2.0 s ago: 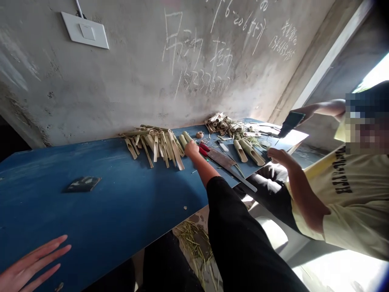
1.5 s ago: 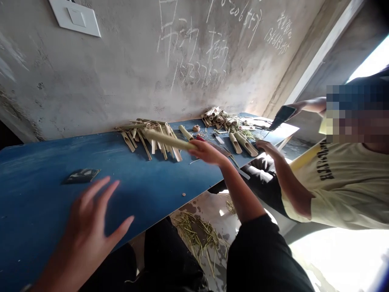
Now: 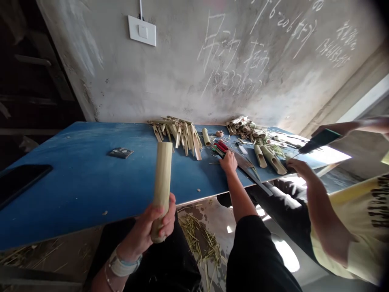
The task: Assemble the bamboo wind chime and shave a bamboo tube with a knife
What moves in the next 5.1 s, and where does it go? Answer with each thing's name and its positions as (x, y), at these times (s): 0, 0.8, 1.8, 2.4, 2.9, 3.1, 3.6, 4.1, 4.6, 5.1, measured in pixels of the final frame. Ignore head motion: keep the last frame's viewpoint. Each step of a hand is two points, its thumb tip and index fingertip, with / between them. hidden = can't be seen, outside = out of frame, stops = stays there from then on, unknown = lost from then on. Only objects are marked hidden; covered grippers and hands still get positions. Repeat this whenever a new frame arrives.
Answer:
pale bamboo tube: (162, 188) hidden (183, 141) (145, 172) (122, 175) (116, 171) (116, 173) (113, 174) (106, 171) (115, 189)
green and black utility knife: (219, 152) (224, 145) (214, 147) (222, 149) (196, 165) (196, 164) (194, 170) (204, 144) (203, 151) (176, 158)
right hand: (222, 159)/(225, 153) (224, 154)/(228, 149) (215, 152)/(218, 148) (213, 157)/(218, 153) (195, 171)/(196, 171) (195, 171)/(196, 172) (193, 173)/(195, 174) (201, 154)/(203, 151) (207, 153)/(207, 149) (172, 167)/(173, 165)

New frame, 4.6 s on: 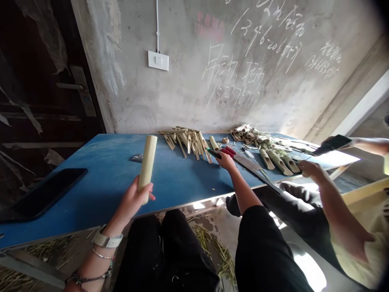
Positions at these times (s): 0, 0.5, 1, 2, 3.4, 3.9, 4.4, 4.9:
pale bamboo tube: (147, 165) (154, 180) (160, 180) (167, 169) hidden (167, 172) (161, 169) (149, 171)
green and black utility knife: (215, 154) (197, 158) (194, 175) (177, 184) (199, 161) stops
small red-handled knife: (227, 152) (227, 152) (227, 152) (227, 152) (227, 152) (230, 153) (207, 161) (161, 177)
left hand: (155, 182)/(153, 178) (167, 198)/(167, 195) (169, 201)/(167, 200) (170, 191)/(171, 182) unknown
right hand: (218, 156)/(218, 153) (194, 164)/(193, 163) (192, 182)/(188, 177) (179, 190)/(175, 182) (235, 149)/(236, 150) (231, 151)/(236, 151) unknown

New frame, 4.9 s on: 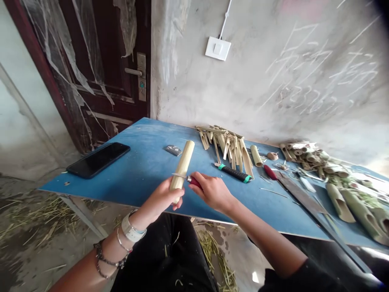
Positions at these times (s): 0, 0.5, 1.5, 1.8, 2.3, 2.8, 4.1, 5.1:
pale bamboo tube: (182, 169) (167, 167) (152, 168) (155, 168) (164, 159) (159, 158) (159, 158) (157, 155)
small red-handled knife: (193, 180) (185, 181) (188, 148) (207, 149) (180, 165) (168, 177) (169, 165) (167, 168)
small flat dark packet: (173, 150) (173, 150) (185, 151) (194, 151) (211, 150) stops
left hand: (185, 191)/(184, 185) (173, 191)/(173, 186) (160, 183)/(159, 177) (160, 184)/(161, 177) (171, 180)/(168, 179) (165, 182)/(164, 180) (164, 177)/(163, 177) (164, 174)/(163, 175)
right hand: (190, 186)/(192, 183) (184, 184)/(183, 179) (186, 153)/(189, 149) (211, 151)/(210, 152) (181, 168)/(183, 168) (169, 180)/(173, 179) (169, 164)/(172, 166) (167, 168)/(170, 168)

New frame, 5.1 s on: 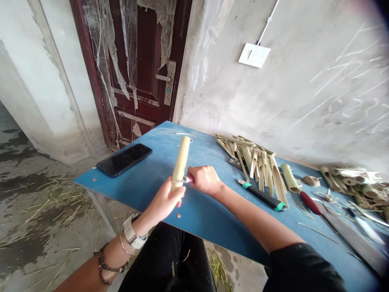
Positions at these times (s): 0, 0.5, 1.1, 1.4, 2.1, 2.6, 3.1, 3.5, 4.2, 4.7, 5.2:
pale bamboo tube: (181, 163) (186, 167) (183, 164) (190, 168) (183, 164) (181, 163) (194, 171) (188, 179) (183, 188) (182, 186) (185, 175)
small red-handled knife: (189, 178) (210, 132) (192, 182) (208, 135) (193, 178) (192, 146) (214, 144) (203, 180) (203, 186) (193, 202) (218, 159)
left hand: (186, 186)/(183, 185) (191, 189)/(186, 191) (188, 186)/(185, 187) (192, 191)/(188, 193) (188, 187)/(185, 186) (189, 186)/(185, 189) (193, 193)/(190, 188) (182, 188)/(178, 184) (179, 206)/(165, 209) (182, 206)/(167, 214) (177, 202)/(167, 203)
right hand: (188, 177)/(191, 177) (209, 135)/(212, 136) (191, 182)/(193, 184) (208, 138)/(210, 140) (192, 177)/(194, 178) (194, 145)/(196, 147) (211, 148)/(213, 143) (202, 185)/(202, 180) (201, 191)/(200, 186) (187, 204)/(196, 204) (208, 162)/(210, 158)

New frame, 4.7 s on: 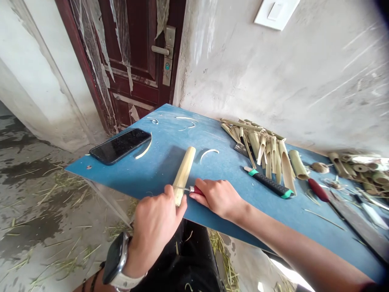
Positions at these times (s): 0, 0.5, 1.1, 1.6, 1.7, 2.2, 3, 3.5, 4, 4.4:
pale bamboo tube: (184, 175) (186, 164) (179, 140) (180, 136) (181, 134) (162, 140) (178, 151) (175, 138) (170, 135) (193, 148)
small red-handled knife: (196, 191) (226, 145) (213, 140) (191, 164) (192, 163) (177, 149) (211, 106) (187, 158) (185, 136) hidden
left hand: (184, 196)/(168, 203) (178, 192)/(167, 194) (183, 180)/(183, 163) (186, 172)/(182, 167) (186, 171)/(181, 167) (175, 166)/(170, 167) (189, 182)/(183, 183) (183, 167)/(177, 165) (185, 164)/(178, 164) (203, 193)/(193, 188)
right hand: (189, 194)/(198, 193) (214, 149)/(216, 144) (198, 145)/(205, 149) (188, 161)/(194, 162) (190, 157)/(195, 159) (178, 143)/(181, 144) (213, 109)/(216, 110) (187, 158)/(190, 158) (187, 132)/(190, 133) (202, 110)/(203, 112)

